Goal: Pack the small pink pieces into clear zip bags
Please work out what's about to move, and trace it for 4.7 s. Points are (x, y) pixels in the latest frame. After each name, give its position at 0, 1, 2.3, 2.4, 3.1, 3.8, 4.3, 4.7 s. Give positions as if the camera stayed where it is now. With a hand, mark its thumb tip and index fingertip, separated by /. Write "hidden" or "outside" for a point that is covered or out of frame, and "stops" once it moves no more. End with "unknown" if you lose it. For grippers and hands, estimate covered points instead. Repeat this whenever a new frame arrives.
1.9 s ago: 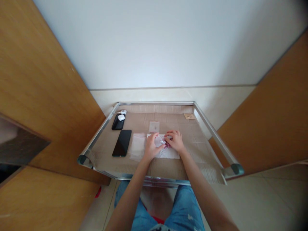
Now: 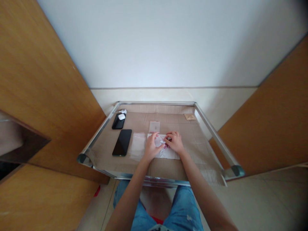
right hand: (164, 139)/(165, 140) (164, 140)/(164, 140) (166, 138)/(165, 137) (166, 138)/(165, 138) (161, 132)/(162, 132) (163, 136)/(162, 136) (162, 139)/(163, 139) (162, 140)/(161, 139)

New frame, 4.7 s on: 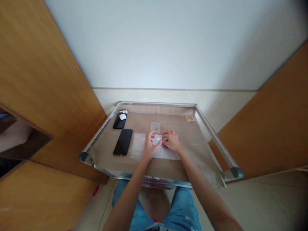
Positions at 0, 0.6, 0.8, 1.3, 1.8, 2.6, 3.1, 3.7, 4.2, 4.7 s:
clear zip bag: (157, 140) (159, 141) (159, 140) (158, 141) (158, 141) (158, 144) (158, 144) stops
small pink piece: hidden (155, 137) (155, 138) hidden hidden (155, 150) stops
left hand: (160, 141)/(155, 132) (162, 143)/(156, 132) (162, 143)/(157, 133) (161, 142)/(156, 134) (161, 141)/(154, 139) (151, 135)/(157, 139) (150, 134)/(157, 139) (151, 135)/(157, 139) (152, 136)/(157, 139) (155, 137)/(159, 140)
right hand: (162, 140)/(161, 140) (164, 135)/(163, 135) (163, 135)/(162, 136) (164, 140)/(164, 140) (163, 140)/(163, 140) (165, 134)/(164, 135) (164, 145)/(164, 141) (164, 144)/(164, 141) (167, 139)/(167, 138) (166, 138)/(165, 140)

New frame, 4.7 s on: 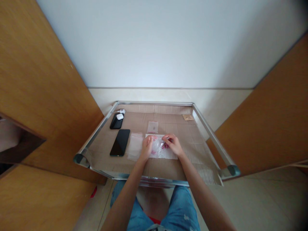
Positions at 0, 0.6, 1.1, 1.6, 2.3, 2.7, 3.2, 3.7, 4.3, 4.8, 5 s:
small pink piece: (153, 152) (154, 152) (155, 154) (156, 156) (158, 157) (158, 158) (158, 158) (158, 155) stops
left hand: (152, 137)/(156, 140) (156, 139)/(155, 138) (155, 138)/(154, 139) (156, 139)/(153, 136) (159, 141)/(155, 137) (159, 142)/(155, 139) (160, 143)/(156, 138) (156, 139)/(153, 134) (155, 138)/(153, 131) (158, 141)/(155, 133) (158, 141)/(155, 134)

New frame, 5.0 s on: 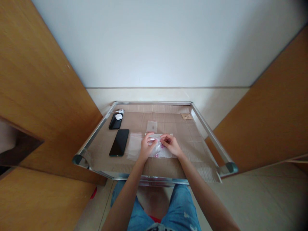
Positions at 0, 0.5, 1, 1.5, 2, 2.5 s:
clear zip bag: (157, 146) (156, 142) (155, 137) (162, 129) stops
left hand: (157, 140)/(154, 134) (157, 140)/(153, 133) (154, 137)/(148, 138) (156, 139)/(152, 134) (156, 140)/(155, 137) (158, 140)/(158, 138)
right hand: (161, 140)/(161, 138) (163, 138)/(162, 137) (162, 139)/(164, 137) (165, 135)/(164, 133) (164, 137)/(164, 128) (164, 136)/(163, 134)

